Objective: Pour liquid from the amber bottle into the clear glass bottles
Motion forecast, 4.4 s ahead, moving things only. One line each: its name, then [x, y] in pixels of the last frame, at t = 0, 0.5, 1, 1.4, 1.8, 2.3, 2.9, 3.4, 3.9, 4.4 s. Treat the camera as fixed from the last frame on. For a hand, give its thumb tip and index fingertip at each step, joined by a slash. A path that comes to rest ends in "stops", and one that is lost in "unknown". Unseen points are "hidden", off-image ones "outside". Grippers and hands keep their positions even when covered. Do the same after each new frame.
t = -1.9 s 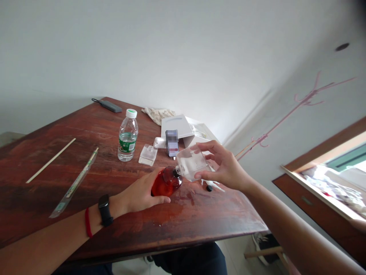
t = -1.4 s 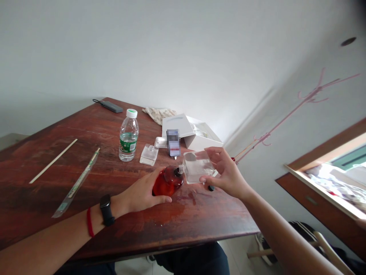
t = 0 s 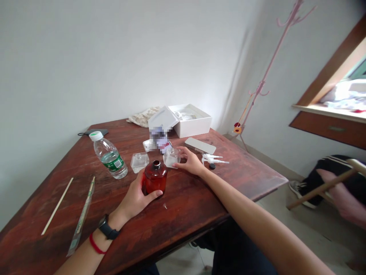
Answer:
left hand: [163, 189]/[154, 169] [163, 191]/[155, 167] [162, 191]/[156, 168] [162, 192]/[156, 168] [162, 192]/[156, 168] [162, 192]/[156, 168] [162, 193]/[155, 167] [162, 192]/[156, 168] [157, 183]/[152, 169] [156, 181]/[152, 167]
right hand: [172, 167]/[175, 150] [173, 167]/[176, 149] [172, 168]/[176, 149] [184, 146]/[184, 145] [205, 137]/[196, 143] [209, 139]/[198, 142] [213, 136]/[199, 143] [198, 139]/[194, 144] [189, 144]/[192, 150] [188, 144]/[187, 150]

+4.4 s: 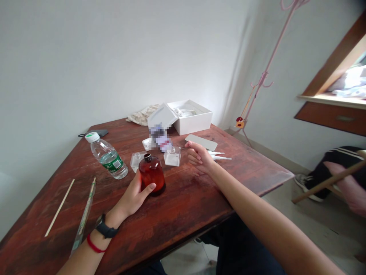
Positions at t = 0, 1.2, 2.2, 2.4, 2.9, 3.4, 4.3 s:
left hand: [155, 181]/[152, 166] [127, 181]/[135, 159] [140, 172]/[145, 161] [142, 172]/[146, 162] [145, 174]/[151, 164] [144, 172]/[149, 165] [141, 166]/[145, 158]
right hand: [187, 141]/[186, 148] [190, 139]/[192, 151] [188, 143]/[190, 154] [188, 143]/[191, 154] [188, 143]/[190, 153] [189, 143]/[190, 153] [184, 147]/[181, 153]

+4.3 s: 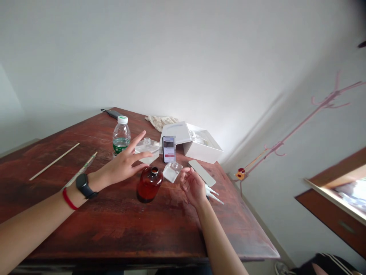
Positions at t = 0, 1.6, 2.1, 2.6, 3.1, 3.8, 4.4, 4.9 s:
amber glass bottle: [149, 185] [149, 185] [149, 185] [156, 181] [157, 183] [159, 182] [159, 178] [159, 179]
clear square glass bottle: [147, 151] [198, 165] [199, 166] [198, 167] [193, 168] [189, 168] stops
left hand: [147, 164]/[154, 159] [240, 239]/[248, 223] [171, 196]/[177, 174] [160, 197]/[162, 167] [162, 200]/[163, 173] [163, 198]/[164, 173] [163, 195]/[164, 170] [162, 195]/[165, 170]
right hand: [190, 168]/[184, 172] [204, 166]/[197, 164] [208, 167]/[198, 165] [207, 167]/[198, 164] [204, 168]/[194, 166] [199, 170]/[190, 167] [197, 173]/[188, 170] [198, 171]/[188, 165]

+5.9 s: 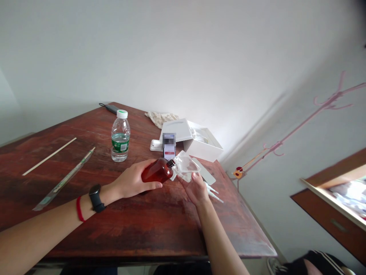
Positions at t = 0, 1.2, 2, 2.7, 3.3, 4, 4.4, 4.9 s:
right hand: [191, 174]/[188, 161] [192, 176]/[196, 155] stops

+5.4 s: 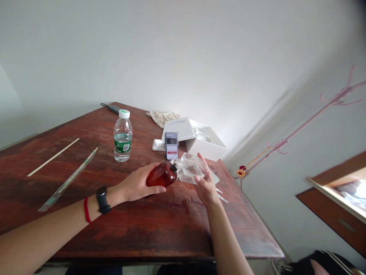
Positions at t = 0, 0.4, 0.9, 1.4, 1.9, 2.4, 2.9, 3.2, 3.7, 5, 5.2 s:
right hand: [195, 176]/[197, 155] [194, 176]/[200, 161] [195, 176]/[200, 163] [196, 176]/[201, 163] [196, 176]/[200, 161] stops

